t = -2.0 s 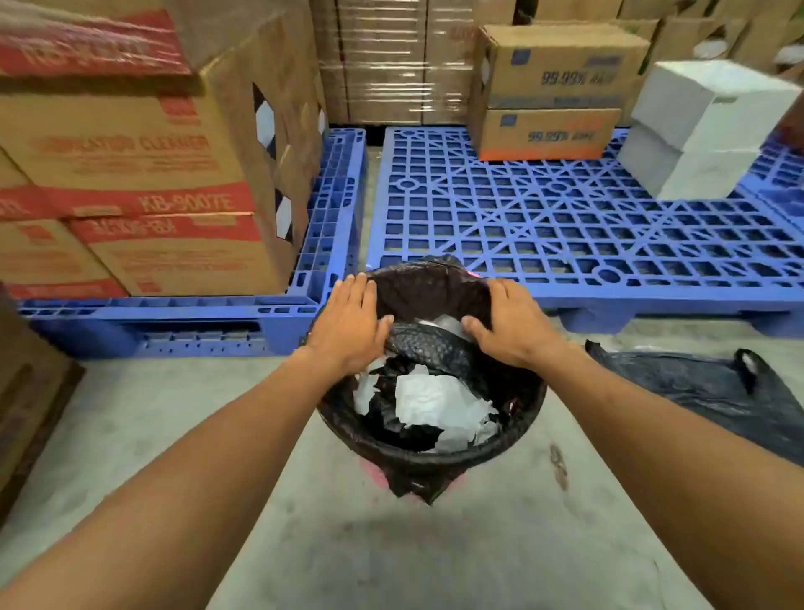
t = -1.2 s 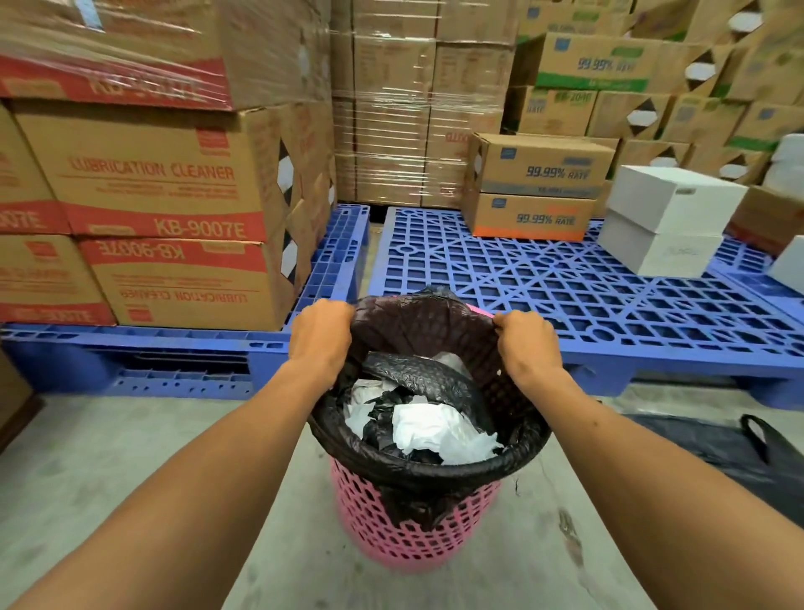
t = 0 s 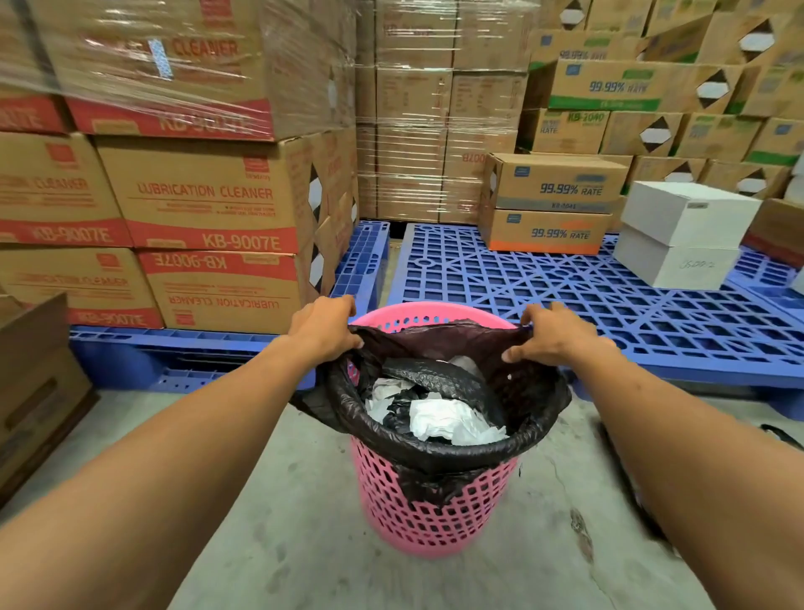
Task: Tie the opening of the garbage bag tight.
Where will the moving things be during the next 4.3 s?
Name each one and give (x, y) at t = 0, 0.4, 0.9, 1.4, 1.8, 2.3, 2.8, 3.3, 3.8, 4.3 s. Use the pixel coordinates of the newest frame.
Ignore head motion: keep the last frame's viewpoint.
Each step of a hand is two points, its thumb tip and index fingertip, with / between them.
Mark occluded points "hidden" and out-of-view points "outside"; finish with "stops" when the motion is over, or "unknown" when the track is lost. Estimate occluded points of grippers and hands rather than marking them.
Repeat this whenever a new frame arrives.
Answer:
filled black garbage bag: (435, 405) (436, 406) (439, 406) (428, 405) (436, 392) (431, 393) (434, 392) (452, 403) (440, 404) (439, 408)
left hand: (364, 339)/(350, 310) (342, 344)/(320, 337) (333, 302)/(310, 318) (362, 302)/(307, 336) (360, 248)/(367, 254) (360, 298)/(308, 320) (401, 285)/(419, 282) (459, 345)/(480, 338) (459, 366)/(474, 355) (443, 355)/(436, 351)
right hand: (502, 356)/(524, 322) (515, 356)/(541, 345) (531, 352)/(541, 325) (468, 302)/(488, 310) (484, 276)/(492, 281) (473, 269)/(482, 274) (464, 288)/(464, 293) (466, 297)/(460, 301) (435, 304)/(430, 314) (437, 304)/(434, 315)

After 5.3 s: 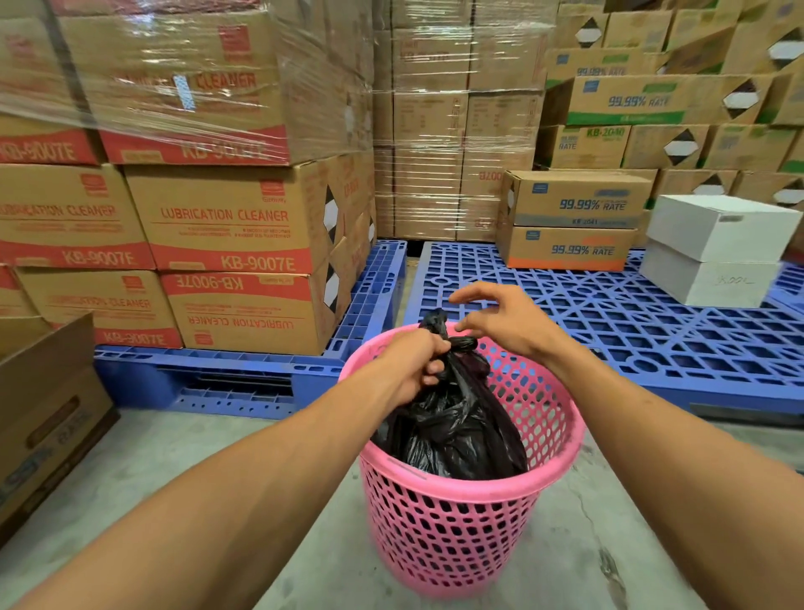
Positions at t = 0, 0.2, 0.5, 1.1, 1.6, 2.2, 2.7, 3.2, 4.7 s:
filled black garbage bag: (450, 428) (452, 428) (449, 422) (450, 432) (455, 439) (454, 436) (461, 439) (455, 441) (463, 448)
left hand: (443, 350)/(446, 340) (451, 346)/(453, 343) (441, 354)/(440, 348) (390, 381)/(391, 387) (427, 396)/(418, 394) (427, 394)/(416, 404) (422, 430)/(414, 431) (470, 383)/(465, 372) (479, 368)/(465, 350)
right hand: (461, 321)/(450, 303) (461, 341)/(461, 339) (489, 340)/(486, 337) (521, 356)/(510, 354) (492, 389)/(482, 392) (469, 381)/(490, 396) (503, 384)/(511, 382) (490, 376)/(503, 379) (488, 360)/(486, 369)

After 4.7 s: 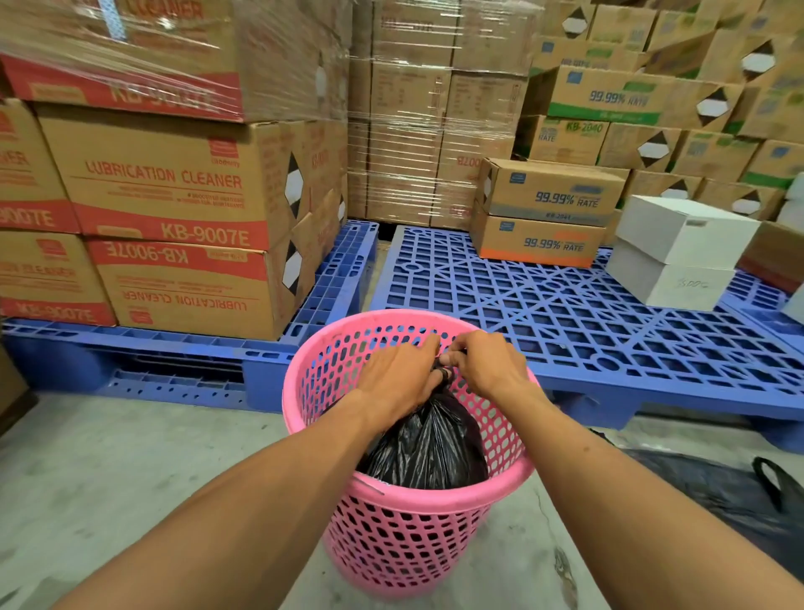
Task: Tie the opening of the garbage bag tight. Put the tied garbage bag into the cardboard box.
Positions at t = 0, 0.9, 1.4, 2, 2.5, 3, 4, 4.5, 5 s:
filled black garbage bag: (425, 449) (407, 448) (406, 443) (401, 437) (402, 445) (410, 419) (417, 401) (471, 251) (285, 128)
left hand: (447, 364)/(433, 344) (399, 366)/(398, 363) (389, 368)/(396, 371) (357, 365)/(356, 364) (345, 367)/(310, 322) (345, 343)/(309, 325) (340, 98)/(281, 118) unknown
right hand: (456, 355)/(454, 365) (427, 386)/(417, 366) (408, 373)/(409, 375) (431, 401)/(428, 396) (394, 422)/(392, 399) (403, 364)/(397, 367) (448, 151)/(438, 152) outside unknown

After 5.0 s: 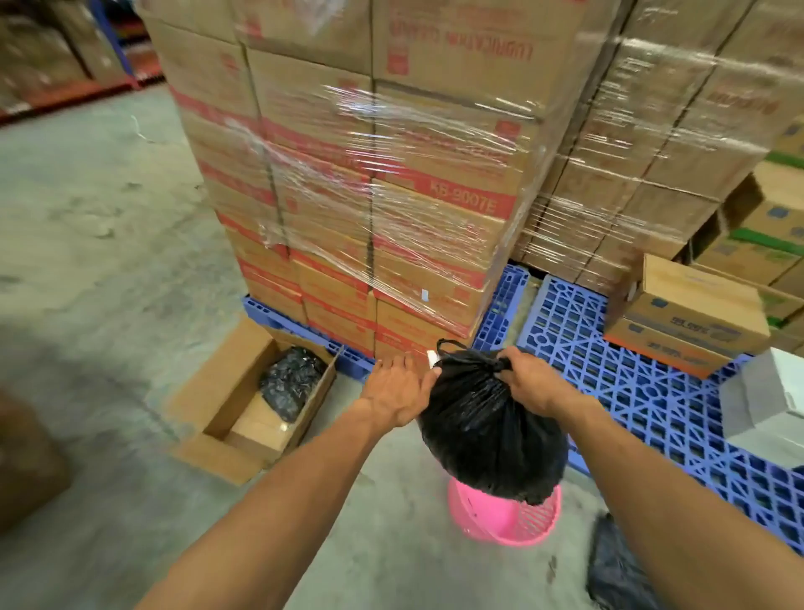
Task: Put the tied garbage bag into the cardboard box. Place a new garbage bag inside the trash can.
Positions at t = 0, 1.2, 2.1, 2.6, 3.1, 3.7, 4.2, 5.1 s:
filled black garbage bag: (490, 428) (298, 399) (264, 409) stops
left hand: (433, 370)/(403, 358) (202, 316)/(191, 325) (239, 312)/(231, 316) (327, 369)/(316, 361) (482, 456)/(465, 437) (675, 514)/(640, 491) (740, 595)/(701, 570) (643, 601)/(636, 572)
right hand: (499, 372)/(500, 369) (241, 319)/(253, 316) (261, 314)/(282, 312) (353, 380)/(381, 371) (520, 491)/(541, 485) (748, 565)/(752, 564) outside outside/(689, 609)

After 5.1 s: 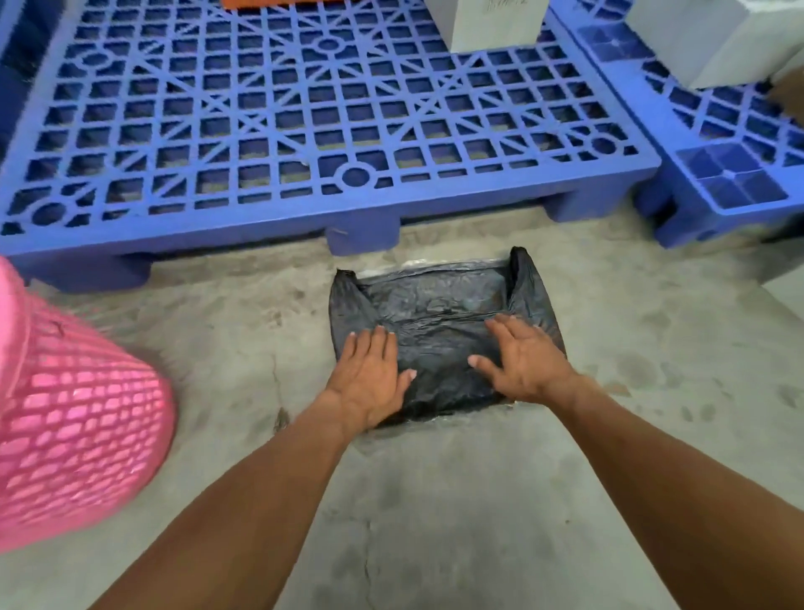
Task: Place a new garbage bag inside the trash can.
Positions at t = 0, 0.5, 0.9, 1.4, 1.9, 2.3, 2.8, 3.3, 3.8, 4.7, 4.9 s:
empty black garbage bag: (442, 340) (438, 345) (437, 360) (395, 333) (256, 257) outside outside outside outside outside outside
left hand: (411, 366)/(390, 327) (418, 360)/(399, 300) (405, 351)/(404, 325) (353, 311)/(347, 291) (167, 232)/(158, 218) outside outside outside outside outside outside
right hand: (471, 353)/(488, 314) (448, 361)/(468, 294) (458, 349)/(465, 327) (421, 308)/(424, 294) (279, 207)/(286, 194) outside outside outside outside outside outside

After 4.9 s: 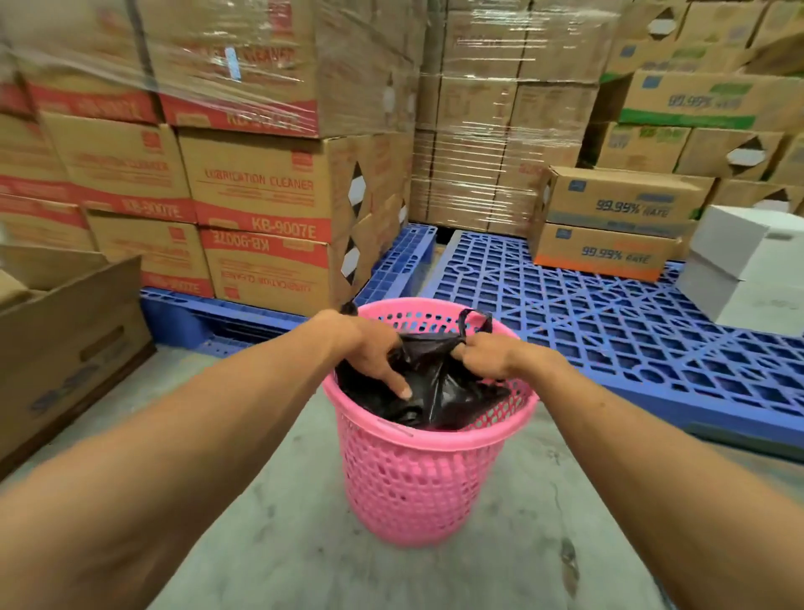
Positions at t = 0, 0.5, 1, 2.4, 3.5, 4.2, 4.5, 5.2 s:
empty black garbage bag: (427, 381) (420, 380) (428, 381) (431, 378) (424, 362) (426, 364) (424, 362) (426, 369)
left hand: (415, 393)/(400, 369) (380, 354)/(379, 348) (369, 379)/(361, 346) (399, 312)/(387, 305) (407, 348)/(405, 316) (405, 317)/(394, 296) (398, 326)/(389, 299) (377, 367)/(373, 319)
right hand: (460, 352)/(460, 364) (464, 375)/(499, 374) (506, 400)/(536, 394) (474, 417)/(481, 362) (450, 359)/(437, 327) (447, 323)/(464, 302) (454, 328)/(471, 305) (480, 390)/(490, 326)

